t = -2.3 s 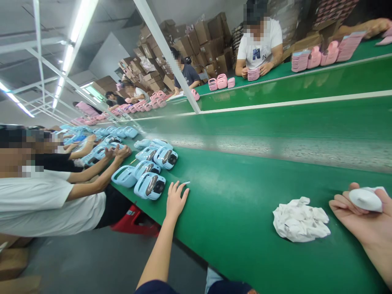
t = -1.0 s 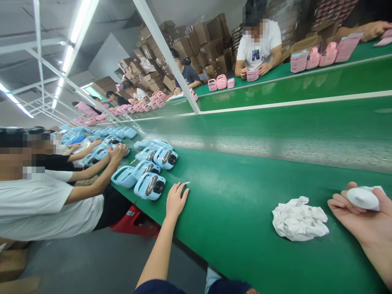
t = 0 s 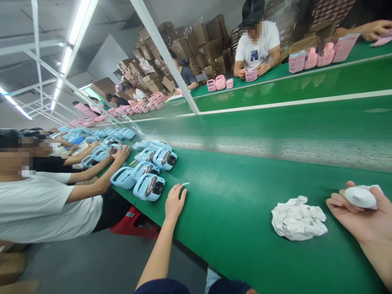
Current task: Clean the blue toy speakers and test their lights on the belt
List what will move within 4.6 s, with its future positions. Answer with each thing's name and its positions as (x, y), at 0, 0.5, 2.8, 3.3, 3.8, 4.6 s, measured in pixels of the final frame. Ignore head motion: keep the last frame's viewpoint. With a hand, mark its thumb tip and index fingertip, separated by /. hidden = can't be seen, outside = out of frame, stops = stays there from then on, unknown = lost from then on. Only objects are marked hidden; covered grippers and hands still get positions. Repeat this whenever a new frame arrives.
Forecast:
white squeeze tube: (362, 197) (362, 197) (364, 188) (365, 189) (367, 191) (368, 194)
right hand: (364, 191)/(352, 188) (367, 192)/(354, 188) (367, 177)/(351, 177) (367, 178)/(351, 177) (371, 181)/(357, 180) (368, 186)/(360, 181)

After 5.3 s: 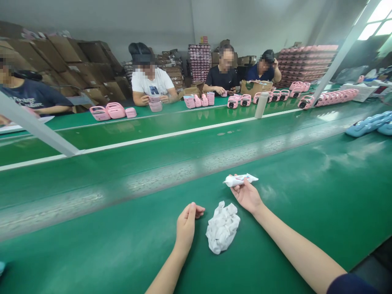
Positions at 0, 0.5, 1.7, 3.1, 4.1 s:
white squeeze tube: (239, 180) (241, 180) (241, 182) (245, 183) (258, 176)
right hand: (242, 178)/(238, 174) (245, 174)/(237, 177) (242, 179)/(238, 175) (251, 175)/(244, 180) (265, 176)/(249, 173)

